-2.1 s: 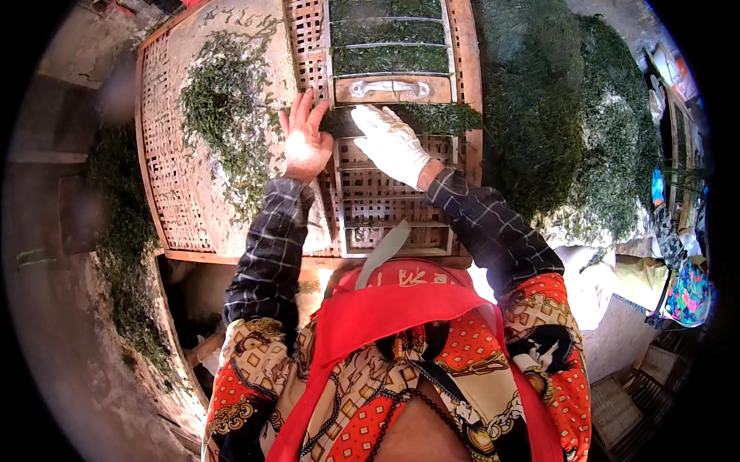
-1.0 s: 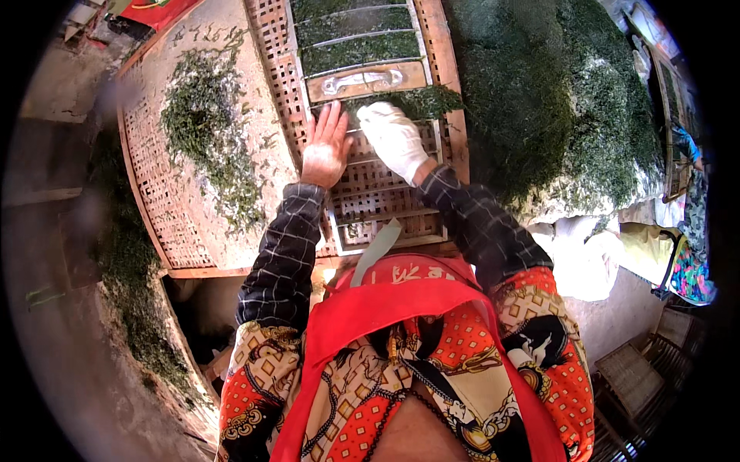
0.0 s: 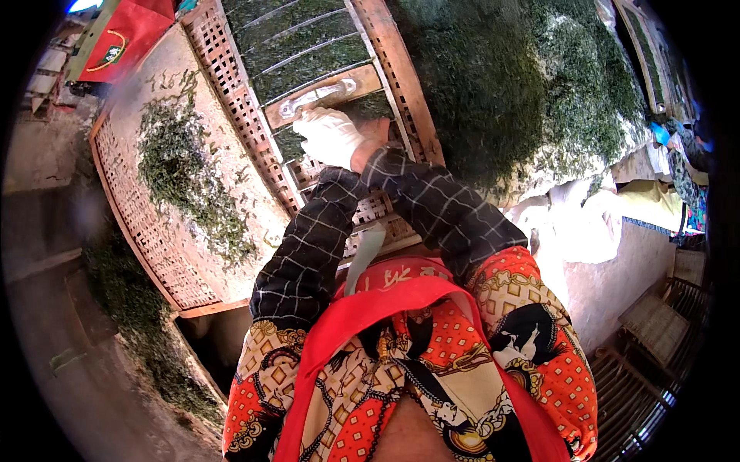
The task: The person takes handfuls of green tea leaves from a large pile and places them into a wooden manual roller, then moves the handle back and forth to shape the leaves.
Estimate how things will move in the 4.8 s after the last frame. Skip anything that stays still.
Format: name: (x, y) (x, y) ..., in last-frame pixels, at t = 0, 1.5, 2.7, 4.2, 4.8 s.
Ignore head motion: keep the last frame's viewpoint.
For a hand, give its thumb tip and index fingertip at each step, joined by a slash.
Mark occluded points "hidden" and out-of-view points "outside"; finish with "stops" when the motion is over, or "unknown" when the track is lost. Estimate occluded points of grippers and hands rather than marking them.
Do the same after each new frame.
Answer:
wooden press block with metal handle: (323, 96) (323, 96) (297, 74) hidden (331, 125)
bunch of green leaf strands: (358, 112) (319, 131) (329, 126) hidden hidden
bunch of green leaf strands: hidden hidden hidden (559, 47) (598, 21)
left hand: (393, 144)/(390, 119) (299, 148)/(281, 132) (301, 151)/(273, 136) (557, 9)/outside unknown
right hand: (314, 129)/(315, 120) (329, 127)/(317, 123) (307, 84)/(303, 73) (549, 137)/(546, 129) (613, 59)/(603, 43)

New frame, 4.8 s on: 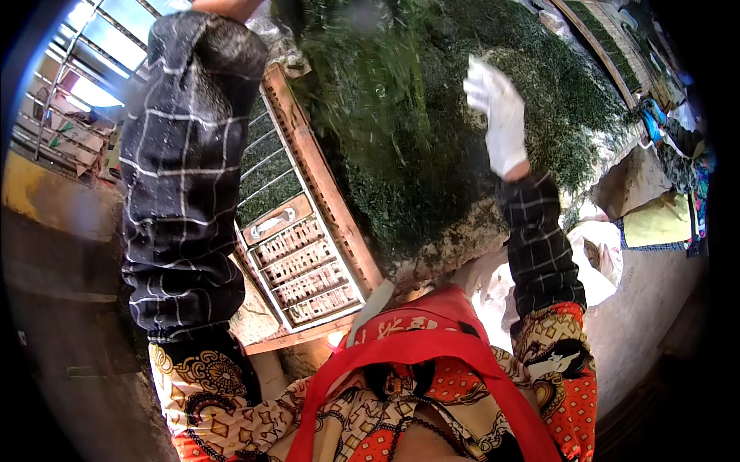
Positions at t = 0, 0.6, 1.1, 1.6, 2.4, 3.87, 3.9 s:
bunch of green leaf strands: (358, 75) (404, 169) (400, 135) (408, 66) (448, 57) (263, 241) (266, 241)
left hand: outside (394, 135)/(399, 105) (387, 132)/(368, 104) (435, 146)/(415, 112) (390, 93)/(374, 69) (209, 241)/(211, 240) (212, 242)/(214, 241)
right hand: (482, 77)/(473, 66) (387, 181)/(378, 186) (381, 62)/(359, 65) outside outside (292, 232)/(294, 233) (296, 232)/(298, 232)

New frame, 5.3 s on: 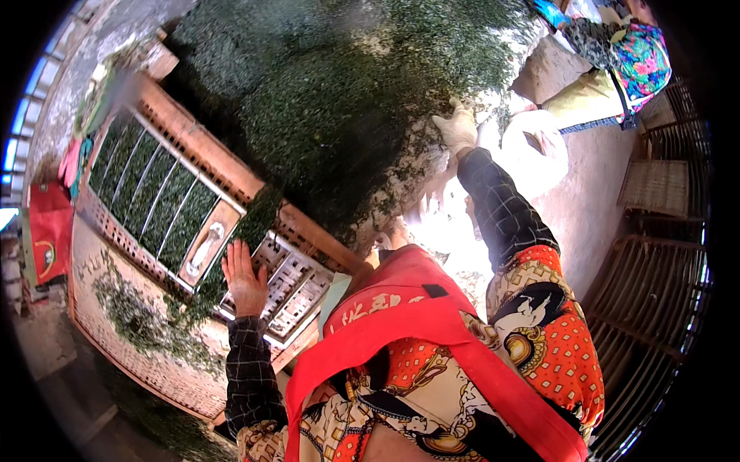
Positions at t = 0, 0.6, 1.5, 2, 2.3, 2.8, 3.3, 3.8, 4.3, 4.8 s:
bunch of green leaf strands: (237, 248) (233, 250) (232, 249) (240, 238) (229, 252) (229, 250) (226, 262) (237, 246) stops
left hand: (261, 267)/(243, 244) (259, 275)/(237, 251) (259, 271)/(238, 245) (227, 240)/(219, 222) (227, 236)/(219, 226) (234, 257)/(220, 250) (223, 284)/(211, 275) (219, 301)/(188, 281) (199, 286)/(195, 279) (222, 289)/(184, 276)
right hand: (433, 118)/(452, 99) (445, 85)/(464, 63) (464, 60)/(466, 52) (301, 114)/(285, 92) (227, 243)/(198, 223) (235, 247)/(231, 240) (243, 252)/(229, 241) (232, 299)/(210, 280) (237, 296)/(214, 278) (231, 291)/(230, 280)

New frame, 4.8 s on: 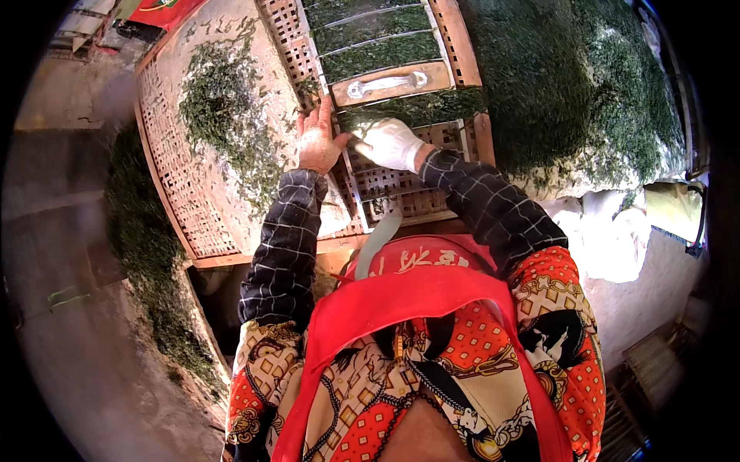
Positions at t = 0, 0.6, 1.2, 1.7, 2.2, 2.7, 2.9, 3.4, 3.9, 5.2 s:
wooden press block with metal handle: (390, 84) (390, 84) (390, 84) (390, 84) (390, 84) (382, 90) (412, 111) (499, 114) stops
bunch of green leaf strands: (402, 112) (377, 117) (394, 115) (382, 118) (390, 119) (390, 119) hidden hidden hidden hidden
bunch of green leaf strands: hidden hidden hidden hidden hidden hidden hidden hidden (570, 112) (606, 37)
left hand: (348, 139)/(323, 100) (412, 131)/(411, 104) (450, 146)/(447, 112) (444, 146)/(451, 126) (370, 136)/(361, 109) (341, 129)/(328, 107) (373, 144)/(357, 114) (506, 135)/(533, 124) (563, 106)/(573, 99) unknown
right hand: (361, 146)/(364, 138) (433, 102)/(430, 94) (458, 101)/(453, 86) (416, 112)/(419, 96) (448, 117)/(431, 98) (378, 97)/(376, 87) (380, 127)/(376, 121) (528, 143)/(528, 135) (597, 165)/(598, 158) (609, 60)/(588, 38)

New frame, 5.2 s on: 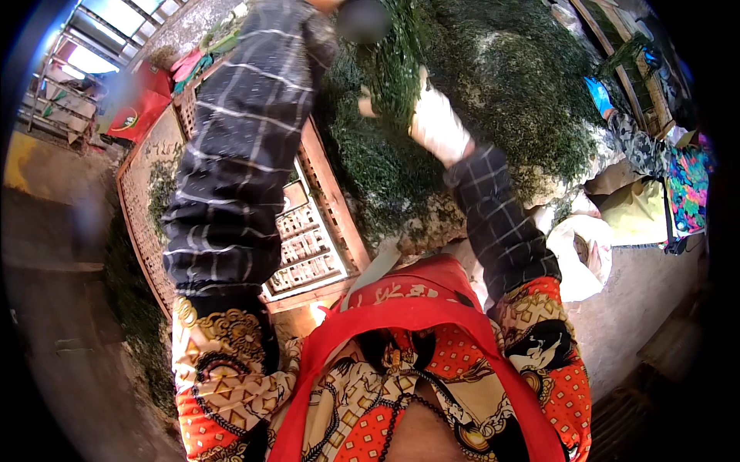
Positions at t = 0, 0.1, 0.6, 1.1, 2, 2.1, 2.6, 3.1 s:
bunch of green leaf strands: (395, 64) (393, 83) (388, 93) (435, 48) outside (479, 24) (532, 81) (472, 96)
left hand: outside outside (369, 69)/(357, 61) (435, 106)/(423, 89) (371, 129)/(367, 126) (382, 44)/(377, 31) (476, 109)/(475, 96) (474, 101)/(474, 85)
right hand: (415, 84)/(395, 74) (417, 103)/(378, 116) (410, 45)/(394, 60) outside unknown

